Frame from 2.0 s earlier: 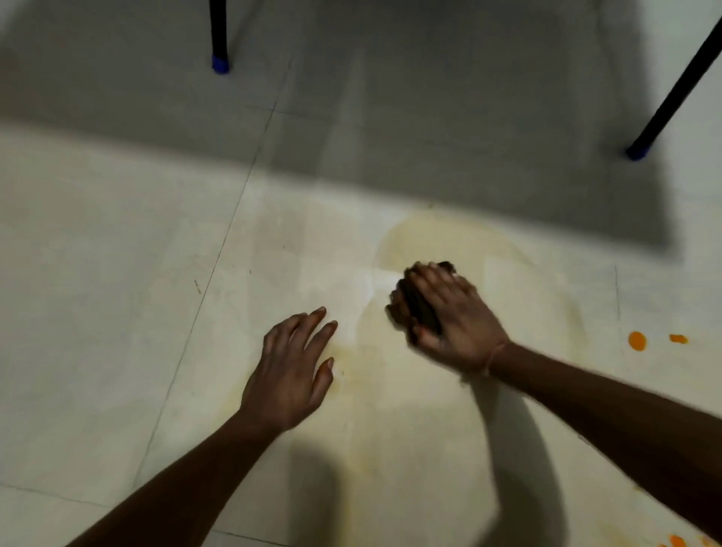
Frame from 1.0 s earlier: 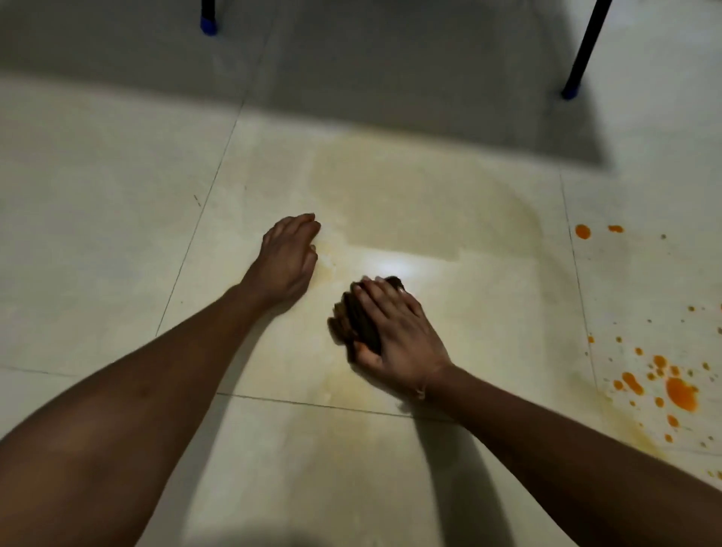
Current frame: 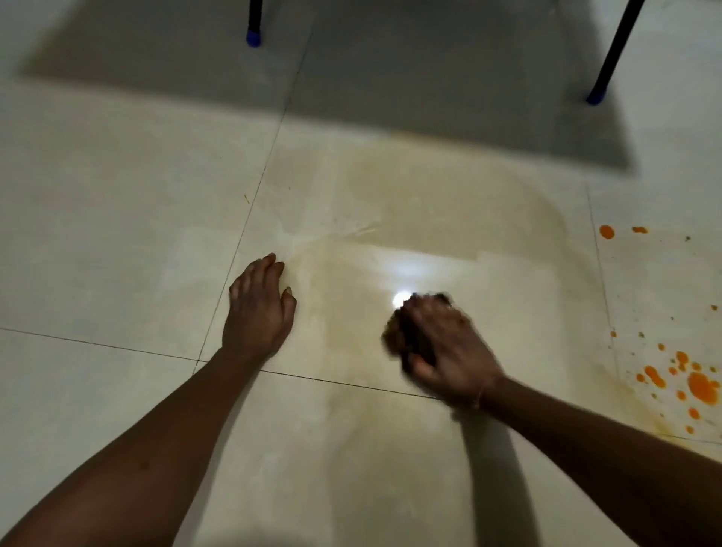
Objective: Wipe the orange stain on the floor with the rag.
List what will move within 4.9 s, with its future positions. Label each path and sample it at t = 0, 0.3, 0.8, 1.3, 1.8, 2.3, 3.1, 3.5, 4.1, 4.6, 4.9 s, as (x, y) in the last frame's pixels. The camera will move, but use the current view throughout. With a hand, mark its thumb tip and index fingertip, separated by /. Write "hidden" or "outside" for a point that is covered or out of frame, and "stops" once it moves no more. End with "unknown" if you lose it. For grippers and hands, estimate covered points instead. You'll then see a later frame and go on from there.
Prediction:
dark brown rag: (414, 330) (468, 400) (585, 447) (641, 419) (651, 494) outside outside outside outside outside outside
left hand: (287, 291)/(280, 269) (369, 317)/(355, 287) (510, 387)/(467, 332) (497, 402)/(485, 321) (609, 501)/(568, 364) (636, 524)/(639, 398) outside outside outside outside outside
right hand: (406, 350)/(408, 304) (459, 427)/(466, 365) (568, 453)/(600, 411) (643, 437)/(645, 380) (644, 516)/(654, 451) outside outside outside outside outside outside

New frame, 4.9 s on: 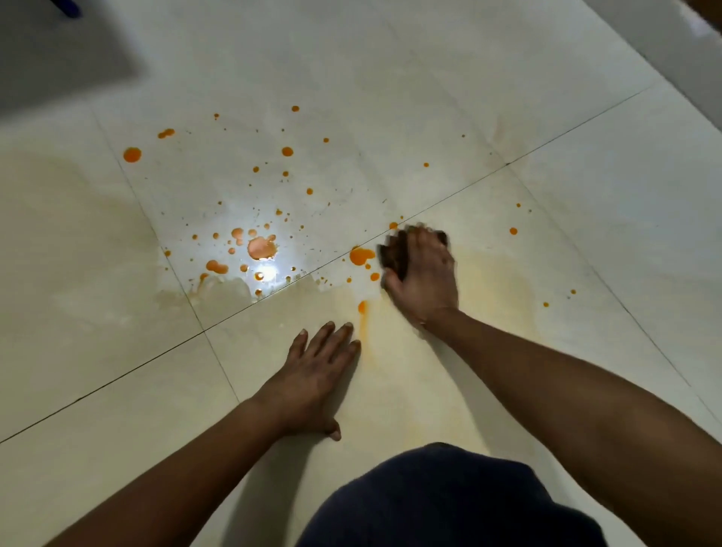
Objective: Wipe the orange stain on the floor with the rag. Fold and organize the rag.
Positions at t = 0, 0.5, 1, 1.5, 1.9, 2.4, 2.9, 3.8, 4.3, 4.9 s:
dark brown rag: (402, 255) (358, 324) (356, 348) (289, 409) hidden hidden hidden hidden hidden hidden
left hand: (348, 424)/(358, 331) (305, 416)/(292, 318) (292, 424)/(291, 320) (225, 445)/(207, 393) unknown
right hand: (390, 272)/(415, 233) (354, 348)/(362, 291) (352, 376)/(351, 319) (290, 414)/(278, 396) unknown

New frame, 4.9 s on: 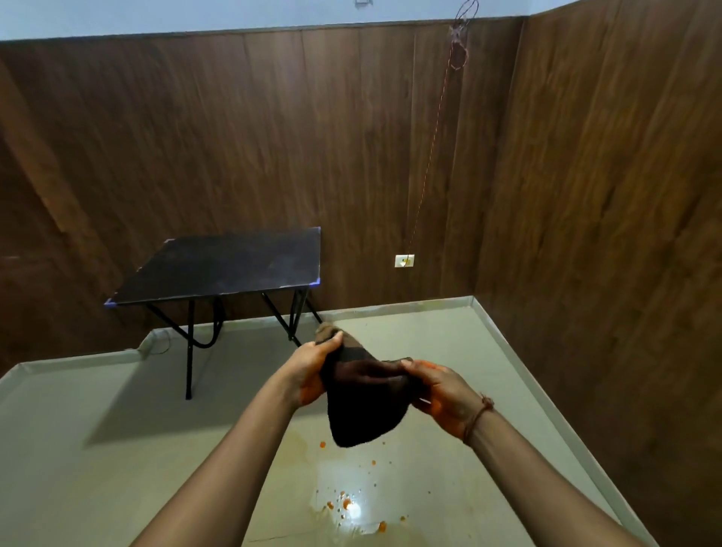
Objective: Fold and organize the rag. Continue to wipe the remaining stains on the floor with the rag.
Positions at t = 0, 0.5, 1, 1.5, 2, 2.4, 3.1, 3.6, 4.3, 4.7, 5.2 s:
dark brown rag: (364, 390) (369, 422) (370, 413) (368, 401) (370, 425) (367, 429) (382, 426) (452, 493) (463, 538) (464, 542) outside
left hand: (347, 337)/(353, 344) (327, 384)/(329, 389) (339, 405)/(340, 387) (339, 391)/(331, 393) (337, 386)/(340, 397) (355, 380)/(373, 395) (369, 412)/(368, 408) (415, 472)/(404, 468) outside/(442, 520) outside/(442, 517) outside/(441, 518)
right hand: (405, 364)/(392, 369) (403, 386)/(399, 394) (408, 387)/(409, 383) (411, 384)/(412, 391) (406, 388)/(402, 395) (358, 412)/(357, 390) (387, 402)/(376, 401) (455, 483)/(445, 474) outside outside/(456, 526) outside

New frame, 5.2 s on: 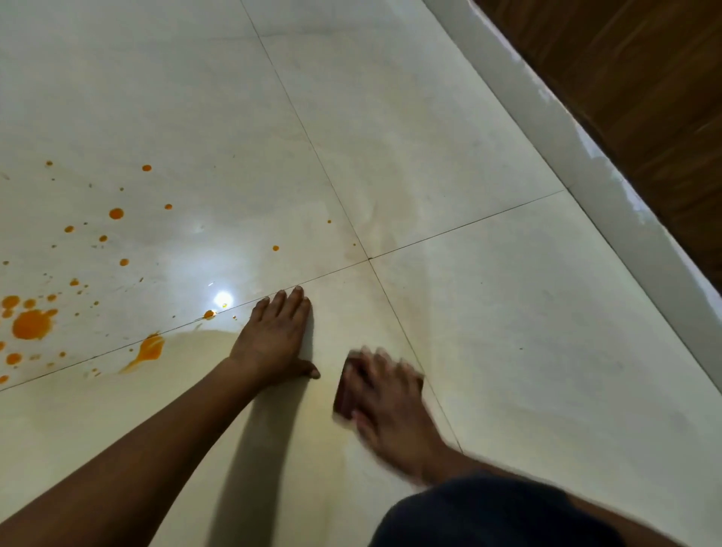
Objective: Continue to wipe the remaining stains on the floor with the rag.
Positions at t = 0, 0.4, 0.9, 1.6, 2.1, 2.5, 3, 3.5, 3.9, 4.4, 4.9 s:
dark brown rag: (368, 386) (338, 405) (237, 329) (153, 313) (21, 348) (74, 337) (23, 280) outside outside outside outside
left hand: (323, 366)/(304, 290) (252, 384)/(248, 323) (119, 457)/(104, 406) (15, 467)/outside outside outside outside outside outside outside outside
right hand: (352, 414)/(351, 366) (327, 436)/(313, 389) (229, 354)/(220, 314) (140, 334)/(126, 296) (11, 381)/(5, 333) (58, 359)/(49, 316) outside/(10, 263) outside outside outside outside

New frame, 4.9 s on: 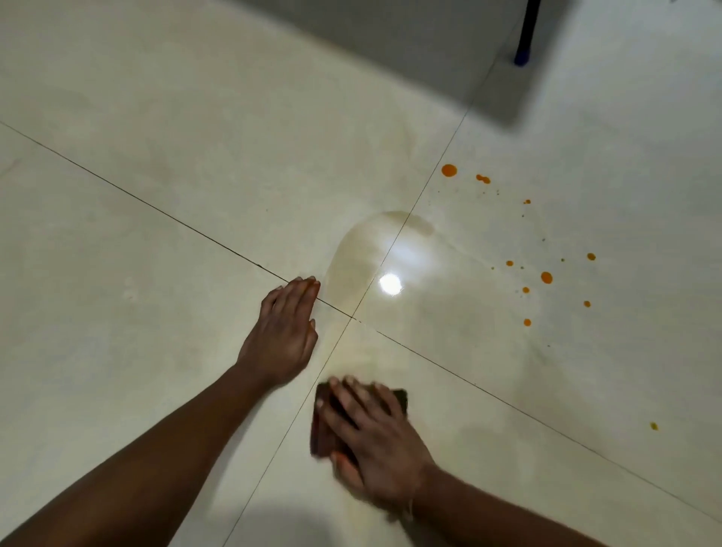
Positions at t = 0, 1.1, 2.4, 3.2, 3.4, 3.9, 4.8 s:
dark brown rag: (347, 418) (514, 307) (659, 379) (682, 401) (661, 421) (611, 334) (580, 240)
left hand: (309, 321)/(312, 287) (420, 344)/(396, 267) (514, 428)/(555, 332) (528, 397)/(605, 370) (524, 424)/(571, 347) (492, 387)/(482, 299) (457, 297)/(412, 213)
right hand: (335, 461)/(321, 400) (496, 316)/(510, 281) (641, 393)/(661, 357) (664, 403)/(697, 385) (645, 436)/(667, 396) (595, 350)/(607, 311) (564, 248)/(581, 223)

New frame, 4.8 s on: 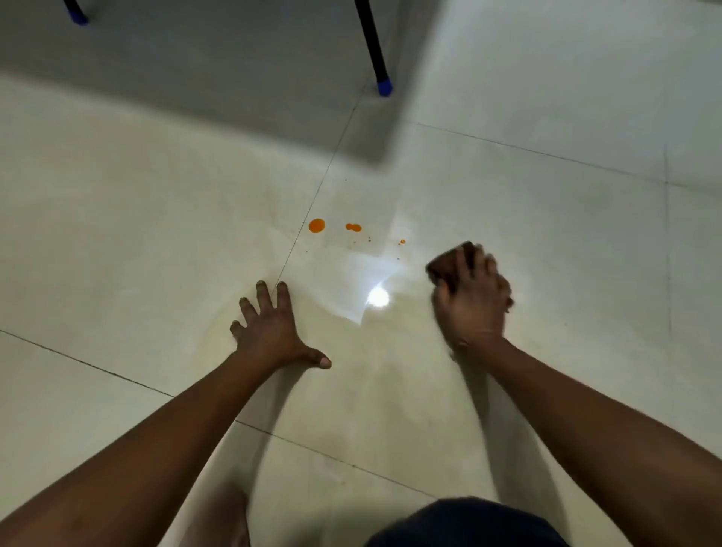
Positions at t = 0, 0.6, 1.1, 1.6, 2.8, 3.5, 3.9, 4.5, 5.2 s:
dark brown rag: (460, 274) (314, 293) (310, 277) (268, 237) (212, 382) (195, 434) outside (256, 390) (214, 434)
left hand: (332, 366)/(280, 282) (270, 344)/(222, 263) (272, 344)/(222, 261) (237, 340)/(197, 262) (108, 520)/(89, 440) outside/(11, 488) outside/(88, 491) outside/(104, 463) (138, 529)/(105, 440)
right hand: (442, 287)/(461, 255) (309, 319)/(302, 278) (314, 296)/(296, 262) (257, 259)/(258, 227) (208, 412)/(196, 365) (197, 468)/(176, 417) outside (259, 420)/(241, 373) (228, 458)/(189, 427)

